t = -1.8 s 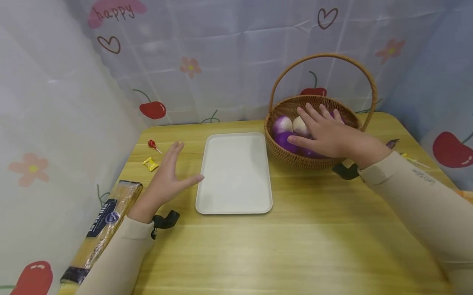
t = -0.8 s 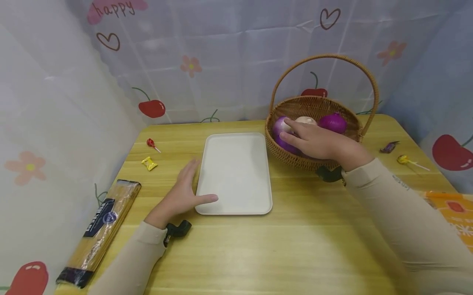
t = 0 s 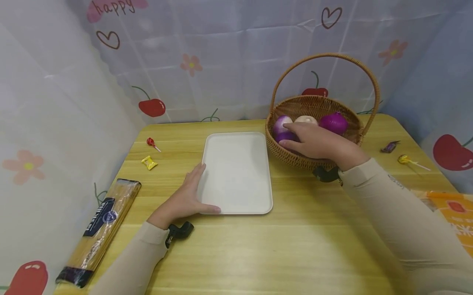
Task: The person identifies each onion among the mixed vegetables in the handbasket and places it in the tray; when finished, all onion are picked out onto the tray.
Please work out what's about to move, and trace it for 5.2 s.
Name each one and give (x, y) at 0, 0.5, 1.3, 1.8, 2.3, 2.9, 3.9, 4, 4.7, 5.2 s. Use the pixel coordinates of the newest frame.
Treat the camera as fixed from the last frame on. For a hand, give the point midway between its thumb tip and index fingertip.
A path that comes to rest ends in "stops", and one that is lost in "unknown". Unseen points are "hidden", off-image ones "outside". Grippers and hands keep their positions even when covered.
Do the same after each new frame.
purple onion: (287, 138) (287, 140) (288, 140) (287, 138) (288, 133) (289, 126) (249, 165) (248, 173) (252, 196) (256, 196)
right hand: (284, 135) (288, 140) (289, 142) (289, 139) (289, 132) (291, 125) (250, 165) (249, 172) (253, 196) (256, 194)

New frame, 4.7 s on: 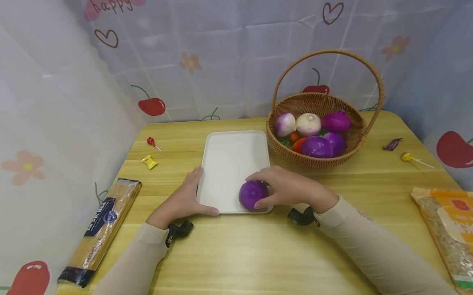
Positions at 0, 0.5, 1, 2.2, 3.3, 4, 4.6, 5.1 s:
right hand: (253, 195) (256, 193) (260, 189) (272, 166) (315, 128) (317, 131) (316, 135) (314, 137)

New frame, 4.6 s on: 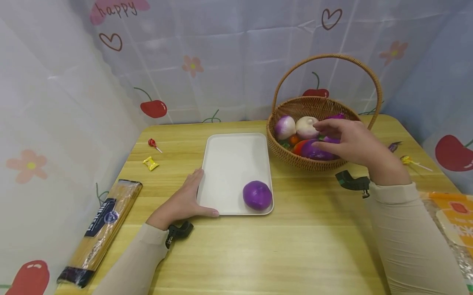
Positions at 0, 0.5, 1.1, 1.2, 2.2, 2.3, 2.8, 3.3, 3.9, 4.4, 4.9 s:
purple onion: (316, 151) (316, 151) (316, 151) (316, 151) (316, 149) (316, 149) (316, 150) (315, 149) (317, 141) (295, 130) (249, 151)
right hand: (315, 137) (313, 139) (313, 143) (313, 144) (314, 147) (313, 148) (310, 149) (311, 146) (313, 133) (297, 123) (249, 145)

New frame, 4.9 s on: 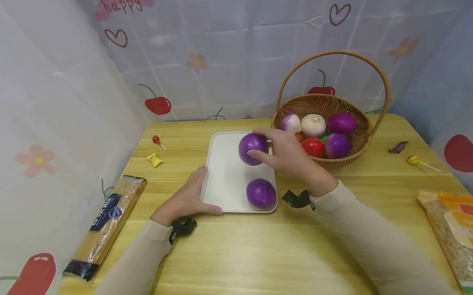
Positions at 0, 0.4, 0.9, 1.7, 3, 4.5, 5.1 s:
purple onion: (253, 149) (250, 162) (255, 165) (256, 164) stops
right hand: (253, 143) (248, 156) (253, 158) (256, 156) (252, 147) (296, 104) (294, 112)

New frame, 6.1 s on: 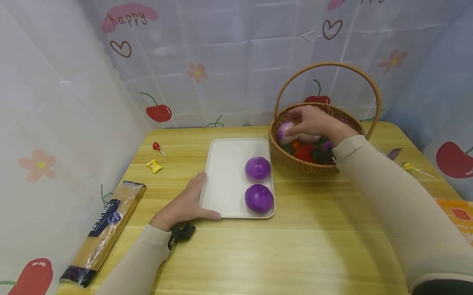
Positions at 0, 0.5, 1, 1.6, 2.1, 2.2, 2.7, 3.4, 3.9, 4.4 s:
white and lilac onion: (286, 133) (286, 133) (286, 133) (286, 132) (286, 132) (286, 132) (286, 131) (288, 127) (287, 124) (279, 120)
right hand: (288, 124) (287, 125) (285, 128) (284, 130) (285, 130) (285, 130) (285, 128) (287, 123) (287, 119) (280, 116)

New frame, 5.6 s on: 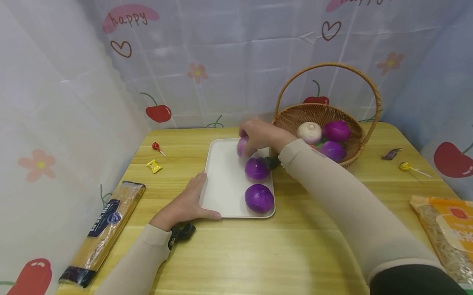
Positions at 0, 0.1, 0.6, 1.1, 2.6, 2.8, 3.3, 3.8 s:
white and lilac onion: (244, 147) (245, 148) (249, 151) (259, 153) stops
right hand: (245, 146) (245, 147) (248, 147) (249, 139) (309, 109) (313, 108) (315, 112) (322, 116)

